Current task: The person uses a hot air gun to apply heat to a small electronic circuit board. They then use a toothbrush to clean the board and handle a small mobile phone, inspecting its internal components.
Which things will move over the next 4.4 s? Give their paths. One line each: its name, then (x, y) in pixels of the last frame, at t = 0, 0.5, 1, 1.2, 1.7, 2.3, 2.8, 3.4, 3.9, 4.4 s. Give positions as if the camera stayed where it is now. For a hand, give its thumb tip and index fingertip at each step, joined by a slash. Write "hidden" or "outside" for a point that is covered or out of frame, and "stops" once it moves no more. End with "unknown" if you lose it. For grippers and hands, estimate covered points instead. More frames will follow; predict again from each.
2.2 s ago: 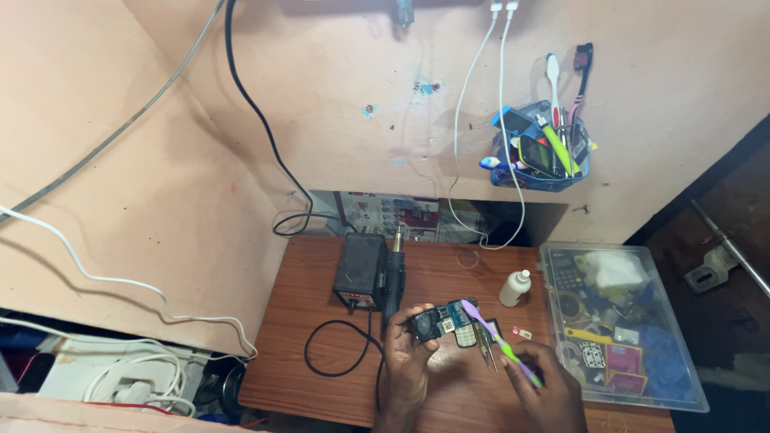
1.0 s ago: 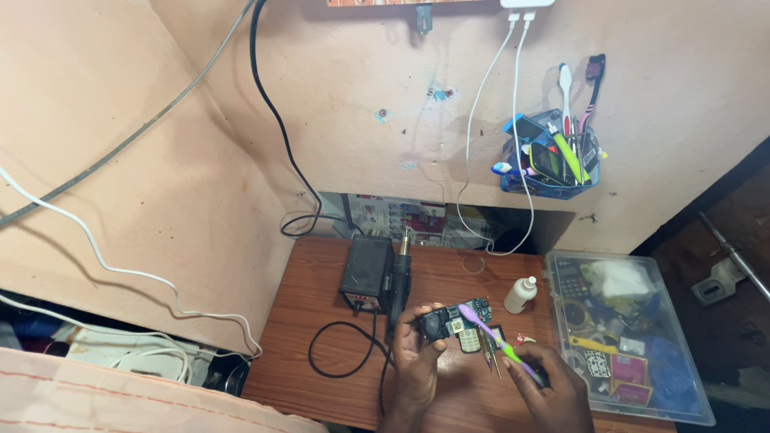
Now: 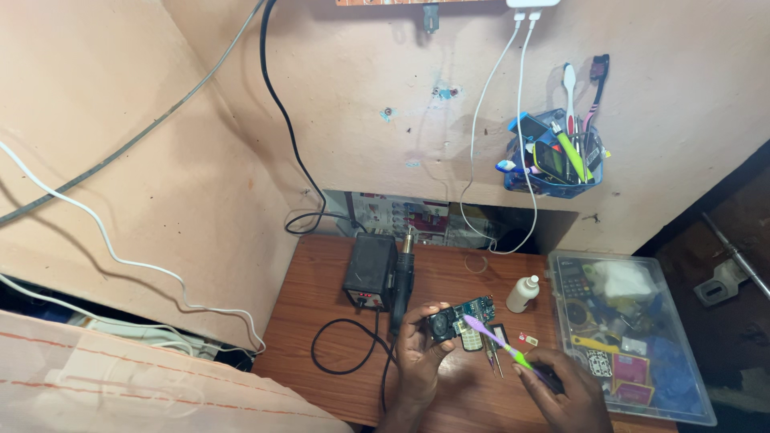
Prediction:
purple and green toothbrush: (509, 349) (507, 355) (508, 354) (507, 356) (503, 354) (541, 329) (537, 329) (560, 330) (544, 362) (527, 365)
phone circuit board with screen: (462, 319) (462, 322) (462, 326) (461, 325) (462, 327) (477, 338) (481, 346) (472, 339) (467, 334) (463, 329)
left hand: (453, 344)/(435, 310) (452, 345)/(437, 311) (450, 344)/(438, 311) (448, 344)/(435, 312) (449, 346)/(436, 313) (449, 352)/(449, 318) (456, 360)/(454, 325) (452, 354)/(446, 319) (444, 348)/(439, 316) (443, 341)/(440, 311)
right hand: (523, 373)/(530, 360) (522, 380)/(529, 363) (525, 379)/(531, 362) (523, 380)/(528, 360) (518, 379)/(523, 361) (505, 366)/(509, 320) (498, 366)/(497, 333) (551, 352)/(530, 320) (540, 373)/(543, 358) (528, 379)/(530, 365)

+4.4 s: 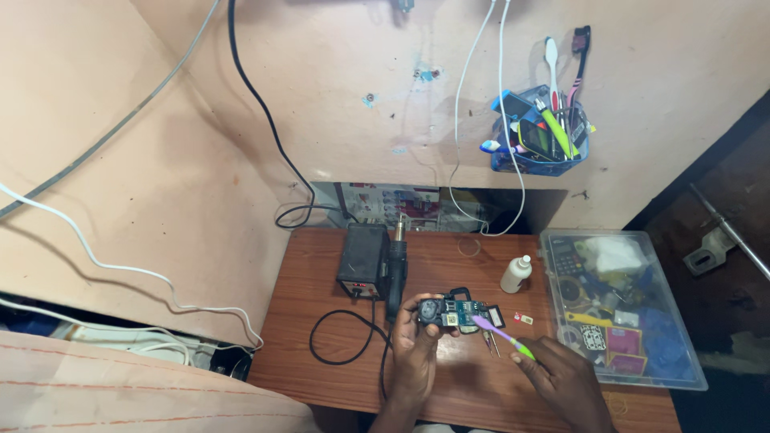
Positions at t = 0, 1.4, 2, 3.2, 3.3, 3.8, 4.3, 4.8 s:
purple and green toothbrush: (515, 344) (467, 374) stops
phone circuit board with screen: (452, 313) (446, 305) (470, 322) (471, 340) stops
black phone battery with white label: (496, 316) (500, 322) (497, 303) (507, 319) (510, 320) (498, 333) hidden hidden
left hand: (432, 325)/(429, 296) (423, 278)/(448, 265) (440, 292)/(464, 273) (436, 307)/(471, 290) (437, 309)/(470, 292) (479, 316)/(461, 303) (452, 305)/(469, 295) (451, 307)/(467, 296)
right hand: (519, 357)/(520, 343) (500, 320)/(502, 315) (508, 299)/(498, 284) (521, 317)/(511, 289) (524, 315)/(513, 287) (476, 338)/(475, 319) (490, 324)/(476, 317) (495, 329)/(475, 318)

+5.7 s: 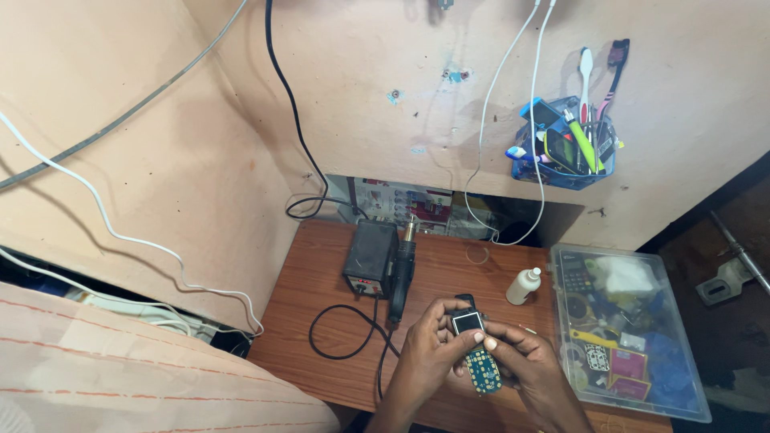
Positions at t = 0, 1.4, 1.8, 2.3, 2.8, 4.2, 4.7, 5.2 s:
left hand: (479, 328)/(471, 309) (473, 335)/(463, 299) (455, 311)/(461, 304) (456, 315)/(459, 303) (472, 332)/(463, 312) (457, 316)/(463, 303) (471, 341)/(463, 302) (453, 314)/(460, 304)
right hand: (491, 341)/(475, 327) (481, 340)/(469, 321) (476, 342)/(466, 321) (478, 342)/(465, 318) (475, 344)/(462, 320) (475, 350)/(461, 325) (476, 343)/(465, 320) (472, 350)/(461, 322)

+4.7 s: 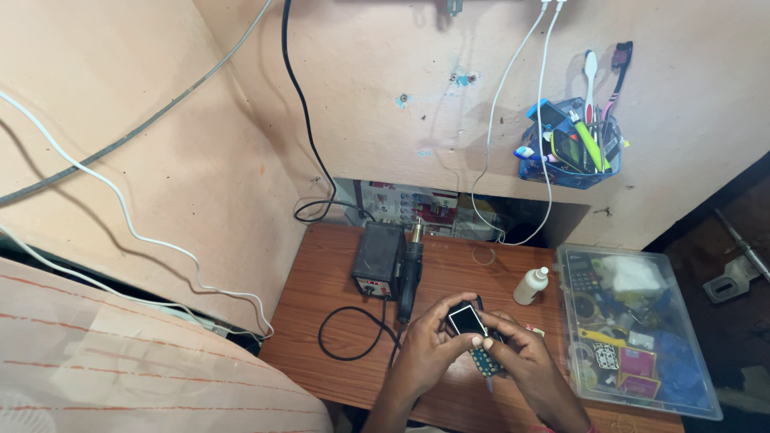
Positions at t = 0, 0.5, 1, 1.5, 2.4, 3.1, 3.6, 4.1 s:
phone circuit board with screen: (476, 339) (474, 344) (470, 347) (478, 342) (427, 283) (471, 300) (489, 309) (488, 314)
black phone battery with white label: (499, 338) (500, 345) (504, 350) (510, 346) (447, 278) (501, 288) (492, 294) (492, 301)
left hand: (482, 337)/(473, 299) (463, 311)/(470, 302) (478, 321)/(474, 304) (486, 332)/(481, 297) (408, 271)/(404, 256) (456, 280)/(465, 256) (472, 289)/(483, 265) (472, 296)/(484, 268)
right hand: (487, 339)/(475, 317) (483, 347)/(471, 319) (484, 354)/(472, 325) (490, 344)/(483, 319) (432, 280)/(421, 264) (501, 277)/(486, 256) (494, 291)/(485, 274) (508, 321)/(494, 301)

